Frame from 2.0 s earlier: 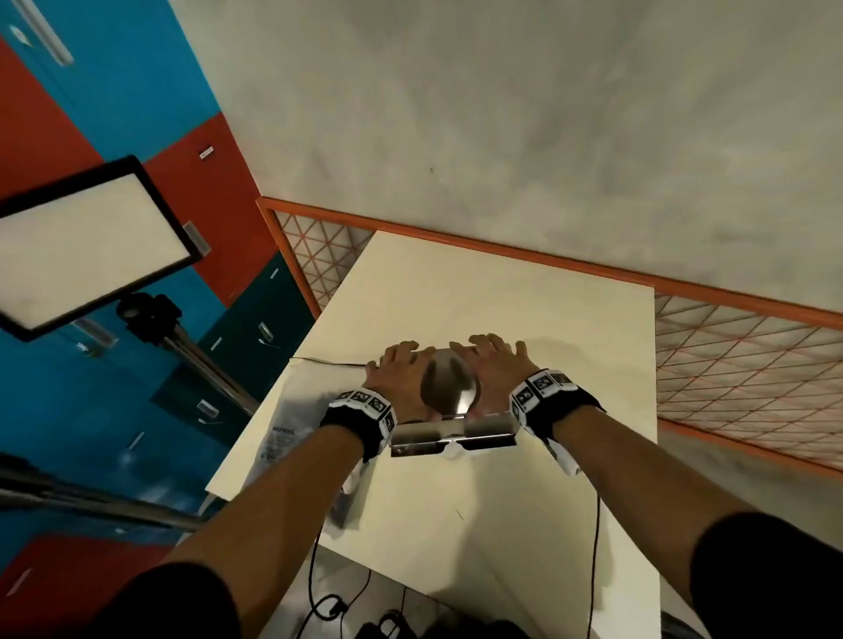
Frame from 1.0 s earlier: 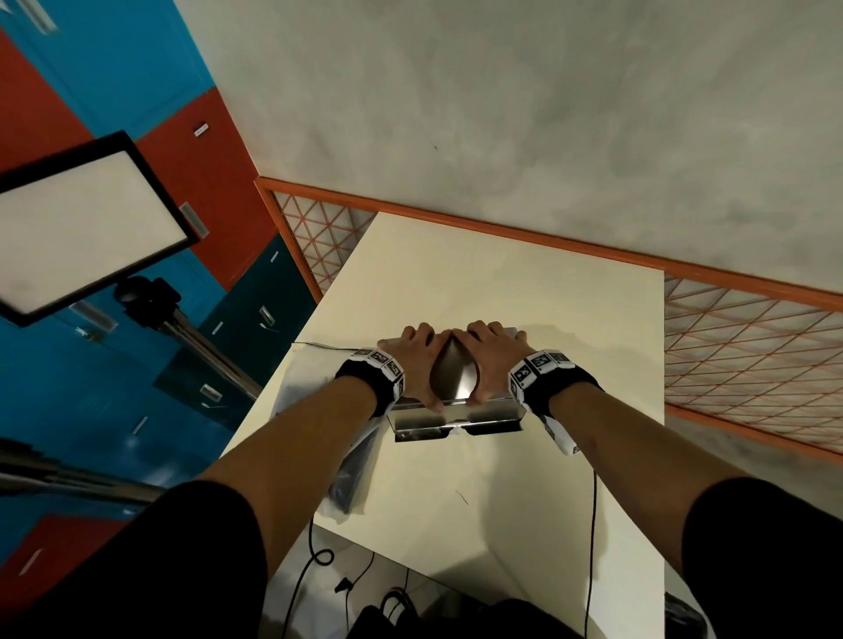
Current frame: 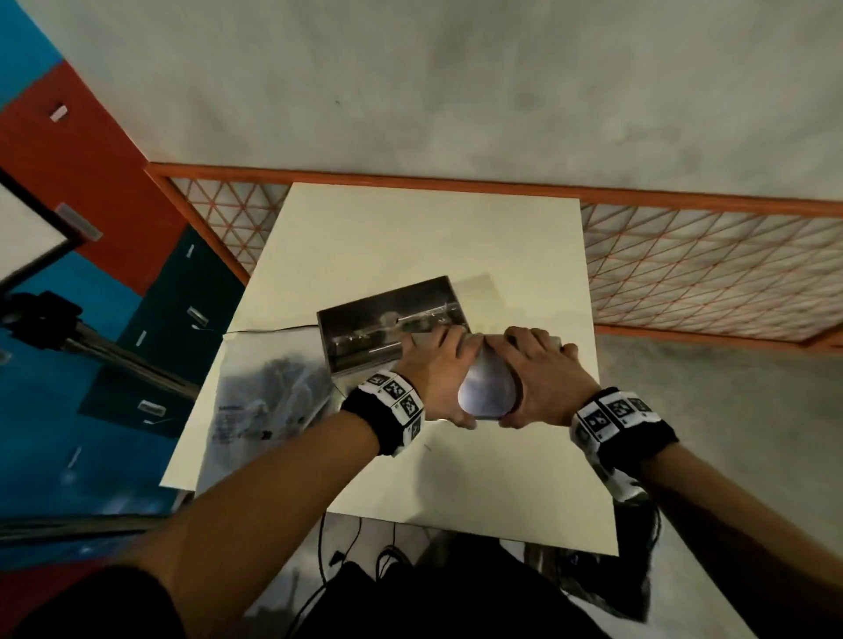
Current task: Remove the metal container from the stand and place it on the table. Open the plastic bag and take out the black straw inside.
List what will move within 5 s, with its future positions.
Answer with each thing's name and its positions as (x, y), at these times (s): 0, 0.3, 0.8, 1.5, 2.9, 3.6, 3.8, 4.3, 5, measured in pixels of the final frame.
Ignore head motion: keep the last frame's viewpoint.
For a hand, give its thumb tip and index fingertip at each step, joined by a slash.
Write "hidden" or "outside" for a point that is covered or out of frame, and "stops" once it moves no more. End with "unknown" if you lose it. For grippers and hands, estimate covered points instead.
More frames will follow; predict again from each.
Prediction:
curved steel lid: (487, 382) (528, 442) (544, 483) (542, 487) (500, 491) stops
translucent plastic zip bag: (267, 406) (267, 406) (267, 406) (267, 406) (267, 406) (285, 404) (284, 403) (259, 409) (335, 397)
bundle of black straws: (274, 408) (274, 408) (274, 408) (274, 408) (274, 408) (270, 416) (268, 416) (248, 428) (320, 419)
left hand: (473, 428)/(472, 338) (503, 486)/(507, 400) (505, 526)/(516, 446) (510, 529)/(515, 451) (318, 424)/(322, 422) (272, 416)/(217, 416) (276, 423)/(230, 427) (267, 447)/(260, 428) (320, 430)/(310, 396)
right hand: (505, 432)/(493, 343) (532, 495)/(523, 405) (541, 537)/(529, 448) (542, 537)/(530, 452) (367, 450)/(372, 448) (287, 430)/(307, 430) (272, 432)/(301, 422) (248, 443)/(267, 399) (334, 437)/(342, 394)

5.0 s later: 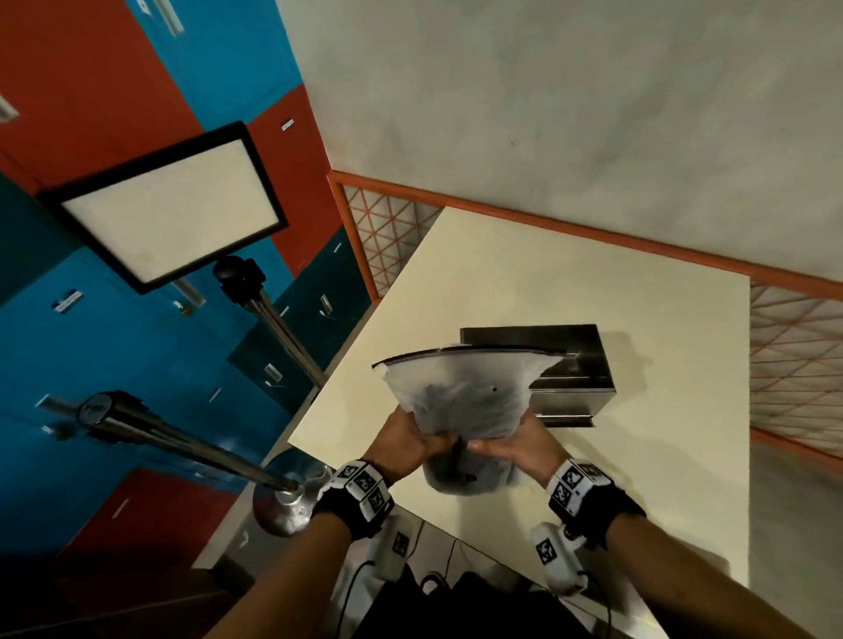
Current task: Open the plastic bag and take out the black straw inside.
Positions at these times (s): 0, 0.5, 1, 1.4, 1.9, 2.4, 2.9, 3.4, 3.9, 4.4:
translucent plastic zip bag: (466, 411) (493, 420) (497, 423) (502, 423) (498, 410) (508, 420) (516, 424) (518, 428) (514, 430) (513, 423)
bundle of black straws: (466, 428) (492, 435) (498, 436) (502, 435) (497, 411) (518, 422) (526, 425) (526, 431) (524, 430) (520, 421)
left hand: (458, 438)/(452, 403) (489, 451)/(483, 411) (491, 442)/(492, 433) (487, 409)/(475, 384) (444, 362)/(405, 335) (540, 355)/(545, 340) (570, 352)/(564, 348) (569, 358)/(562, 359) (547, 362)/(546, 361) (521, 363)/(526, 357)
right hand: (468, 449)/(478, 411) (503, 450)/(504, 418) (508, 431)/(522, 423) (525, 404)/(533, 430) (573, 350)/(559, 363) (561, 355)/(549, 350) (577, 351)/(562, 361) (581, 358)/(568, 377) (588, 362)/(576, 380) (595, 363)/(590, 383)

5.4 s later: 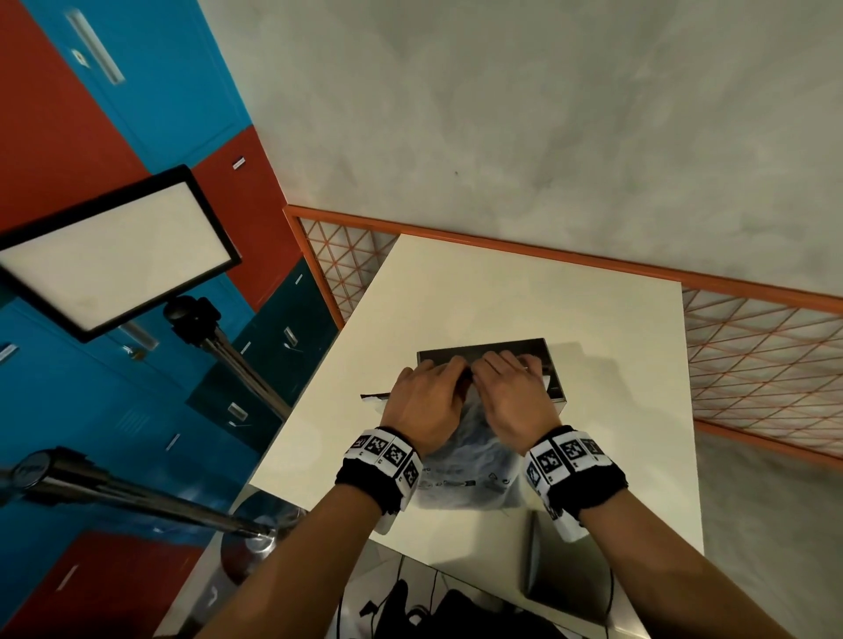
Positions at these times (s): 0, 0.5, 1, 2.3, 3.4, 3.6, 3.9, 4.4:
bundle of black straws: (469, 448) (467, 448) (465, 443) (454, 449) stops
left hand: (461, 383)/(459, 379) (452, 385)/(452, 384) (435, 387)/(436, 384) (408, 389)/(408, 391) (391, 389)/(406, 380) (391, 389)/(409, 381) (400, 392)/(414, 387) (384, 386)/(401, 384)
right hand: (483, 382)/(477, 377) (479, 377)/(483, 384) (491, 379)/(494, 386) (448, 382)/(451, 390) (446, 381)/(450, 388) (448, 381)/(451, 387) (447, 383)/(450, 388) (431, 386)/(438, 386)

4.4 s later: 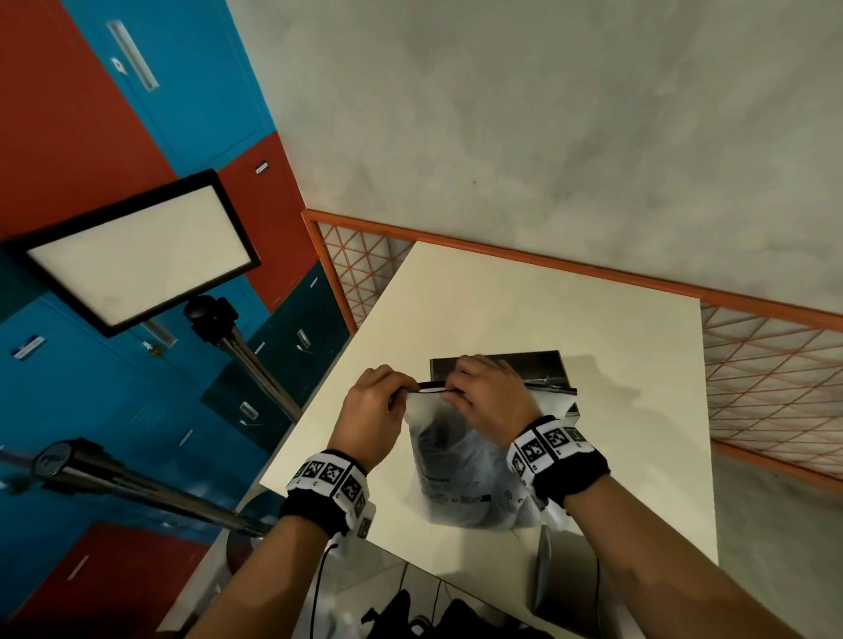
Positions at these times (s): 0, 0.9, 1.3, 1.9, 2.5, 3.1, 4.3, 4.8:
translucent plastic zip bag: (469, 457) (457, 441) (457, 435) (454, 446) (456, 456) (473, 470) (474, 484) (476, 479)
bundle of black straws: (462, 458) (454, 438) (453, 435) (450, 426) (448, 439) (471, 459) (472, 468) (477, 457)
left hand: (397, 392)/(415, 391) (392, 392)/(410, 392) (387, 397)/(400, 374) (404, 411)/(391, 361) (417, 444)/(412, 406) (466, 438)/(467, 439) (449, 421)/(450, 445) (450, 421)/(447, 435)
right hand: (444, 395)/(451, 394) (489, 388)/(508, 406) (528, 392)/(536, 410) (505, 427)/(490, 386) (498, 458)/(484, 405) (475, 431)/(475, 405) (471, 429)/(468, 426) (505, 434)/(496, 433)

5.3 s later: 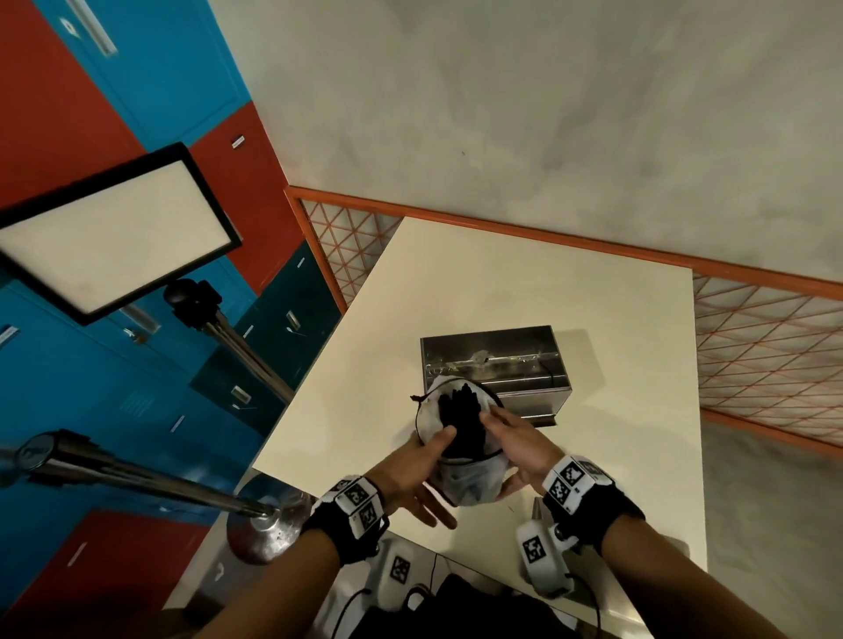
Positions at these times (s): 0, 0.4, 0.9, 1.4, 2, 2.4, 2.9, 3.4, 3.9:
bundle of black straws: (462, 423) (463, 414) (469, 422) (465, 425) (474, 428) (470, 435) (473, 436) (473, 436) (460, 436)
left hand: (455, 426)/(453, 445) (448, 465)/(449, 424) (453, 470)/(437, 440) (432, 421)/(425, 389) (416, 452)/(434, 406) (425, 433)/(431, 403) (429, 418)/(433, 419) (423, 432)/(422, 434) (411, 459)/(403, 423)
right hand: (482, 409)/(481, 410) (476, 417)/(485, 404) (491, 467)/(491, 412) (485, 456)/(479, 387) (489, 447)/(483, 394) (491, 454)/(481, 403) (493, 458)/(489, 407) (503, 465)/(497, 405) (497, 456)/(482, 406)

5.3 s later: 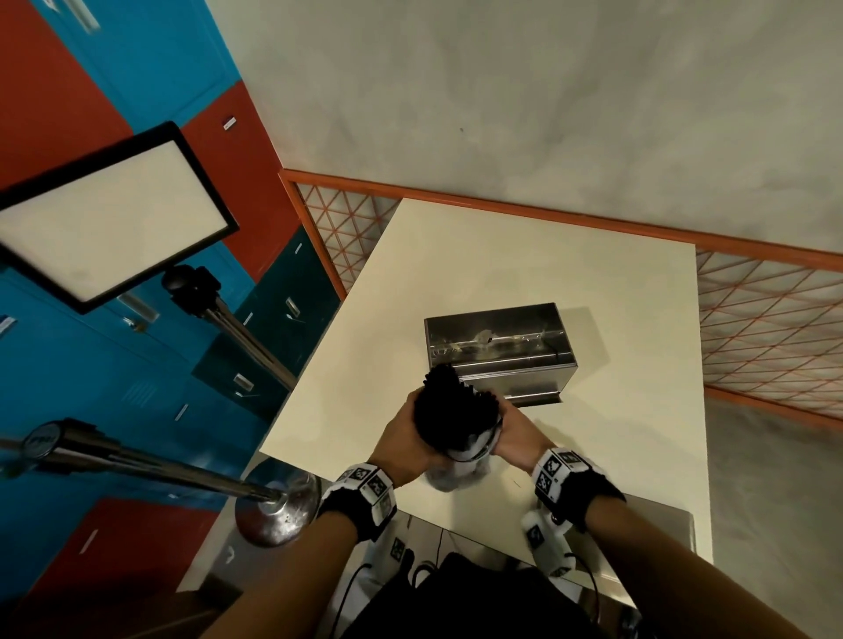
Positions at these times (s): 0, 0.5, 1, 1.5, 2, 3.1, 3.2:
bundle of black straws: (454, 414) (465, 418) (455, 422) (436, 425) (428, 415) (442, 404) (442, 404)
left hand: (456, 459)/(437, 393) (445, 450)/(441, 417) (438, 458)/(430, 403) (427, 469)/(413, 410) (429, 455)/(411, 381) (456, 424)/(427, 369) (458, 427)/(429, 371)
right hand: (477, 444)/(470, 400) (486, 472)/(489, 433) (488, 446)/(484, 424) (469, 448)/(468, 417) (441, 445)/(446, 404) (484, 389)/(479, 394) (481, 401)/(474, 393)

